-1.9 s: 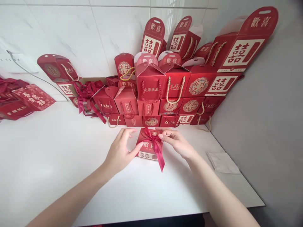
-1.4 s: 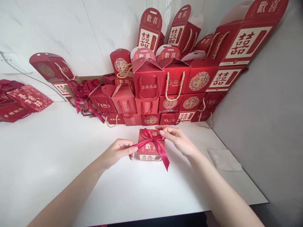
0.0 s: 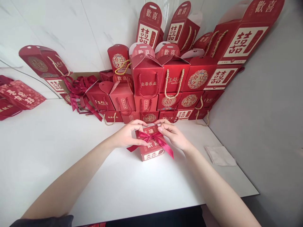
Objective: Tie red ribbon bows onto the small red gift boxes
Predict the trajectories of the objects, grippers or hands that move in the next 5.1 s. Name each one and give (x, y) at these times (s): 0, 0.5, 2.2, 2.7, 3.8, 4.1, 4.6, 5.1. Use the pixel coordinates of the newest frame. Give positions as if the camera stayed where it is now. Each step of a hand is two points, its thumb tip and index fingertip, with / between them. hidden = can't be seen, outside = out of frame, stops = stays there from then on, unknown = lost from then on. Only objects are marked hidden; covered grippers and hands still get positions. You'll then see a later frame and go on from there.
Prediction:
small red gift box with white label and tied bow: (151, 144) (151, 143) (9, 133) stops
small red gift box with rounded flaps and red cord handles: (100, 97) (100, 97) (100, 97) (100, 97) (136, 127) (147, 137) (149, 138) (144, 134)
left hand: (148, 145)/(139, 138) (147, 144)/(137, 137) (76, 114)/(67, 107) (92, 94)/(90, 84) unknown
right hand: (159, 127)/(159, 136) (160, 127)/(159, 135) (160, 128)/(159, 126) (159, 126)/(158, 126) (163, 124)/(162, 122) (159, 134)/(157, 126) (163, 134)/(153, 131) (155, 145)/(155, 146)

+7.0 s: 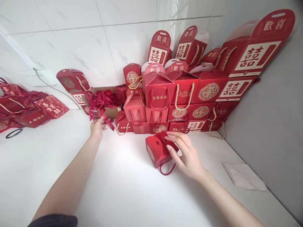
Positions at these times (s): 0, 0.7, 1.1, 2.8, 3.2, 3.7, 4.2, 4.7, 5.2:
small red gift box with rounded flaps and red cord handles: (160, 149) (157, 155) (157, 155) (157, 155) (165, 148) (158, 149) stops
red satin ribbon strip: (104, 117) (107, 106) (143, 142) (215, 126) (193, 150) (191, 152) (190, 154) (190, 157) (175, 146)
left hand: (105, 114)/(109, 120) (112, 110)/(118, 99) (152, 134)/(144, 110) unknown
right hand: (170, 147)/(166, 139) (157, 138)/(152, 136) (148, 124)/(144, 134) (225, 91)/(218, 98) (183, 130)/(194, 139) (167, 138)/(175, 147) (168, 140)/(177, 149) (165, 138)/(173, 145) (158, 128)/(158, 124)

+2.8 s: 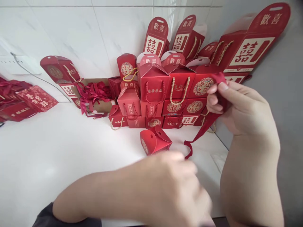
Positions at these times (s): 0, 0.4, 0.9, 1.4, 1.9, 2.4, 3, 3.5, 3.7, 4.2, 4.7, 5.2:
small red gift box with rounded flaps and red cord handles: (155, 141) (158, 142) (152, 143) (152, 144) (151, 144) (151, 142) (150, 144) (150, 145) (150, 145) (150, 145) (151, 144) (148, 141)
red satin ribbon strip: (207, 120) (185, 143) (183, 145) (183, 147) (182, 149) (168, 139) (144, 129) (143, 129) (142, 130) (143, 131) (144, 131) (165, 147)
right hand: (219, 85)/(212, 92) (177, 124)/(187, 133) (161, 132)/(168, 140) (162, 134)/(170, 142) (159, 132)/(167, 139) (152, 122)/(153, 118) (147, 127)/(148, 123) (149, 129)/(146, 133) (149, 130)/(146, 134) (146, 131)/(145, 131) (146, 129)/(146, 129) (169, 127)/(169, 133)

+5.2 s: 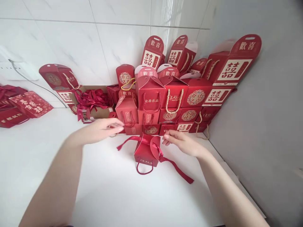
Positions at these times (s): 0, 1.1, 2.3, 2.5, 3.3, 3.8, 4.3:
red satin ribbon strip: (161, 156) (157, 145) (155, 121) (141, 125) (137, 131) (138, 130) (154, 125)
left hand: (130, 129)/(130, 128) (129, 144)/(125, 149) (134, 113)/(134, 110) (146, 121)/(140, 115) (146, 122)/(140, 126) (145, 122)/(144, 126) (142, 147)/(150, 142)
right hand: (165, 136)/(165, 142) (168, 149)/(165, 147) (161, 104)/(162, 108) (146, 113)/(146, 117) (143, 114)/(145, 117) (144, 115)/(147, 122) (163, 106)/(165, 116)

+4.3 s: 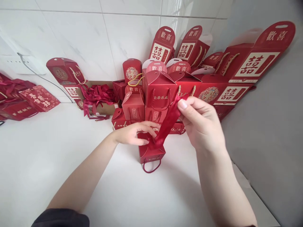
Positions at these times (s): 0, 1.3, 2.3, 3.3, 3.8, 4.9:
small red gift box with rounded flaps and red cord handles: (151, 149) (162, 155) (162, 155) (163, 156) (162, 157) (169, 150)
red satin ribbon strip: (168, 123) (186, 115) (182, 117) (175, 122) (158, 138) (141, 146)
left hand: (149, 144)/(159, 140) (164, 151)/(165, 151) (163, 157)/(166, 149) (166, 151)/(168, 150) (166, 150)/(166, 149) (169, 148)/(161, 152)
right hand: (179, 102)/(180, 113) (209, 91)/(200, 106) (197, 94)/(191, 108) (184, 93)/(178, 99) (171, 148)/(167, 145) (139, 165)/(141, 174)

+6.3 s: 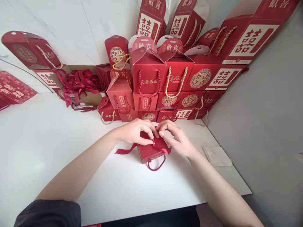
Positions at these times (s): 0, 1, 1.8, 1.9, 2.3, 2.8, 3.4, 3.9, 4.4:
red satin ribbon strip: (157, 143) (159, 148) (159, 145) (160, 146) (160, 146) (168, 135) (160, 143) (160, 141) (163, 139)
right hand: (160, 135)/(161, 137) (159, 139)/(154, 134) (163, 139)/(159, 133) (164, 138)/(159, 132) (164, 140)/(158, 135) (179, 122)/(178, 123) (159, 134)/(159, 146) (161, 145)/(167, 145) (166, 140)/(160, 131)

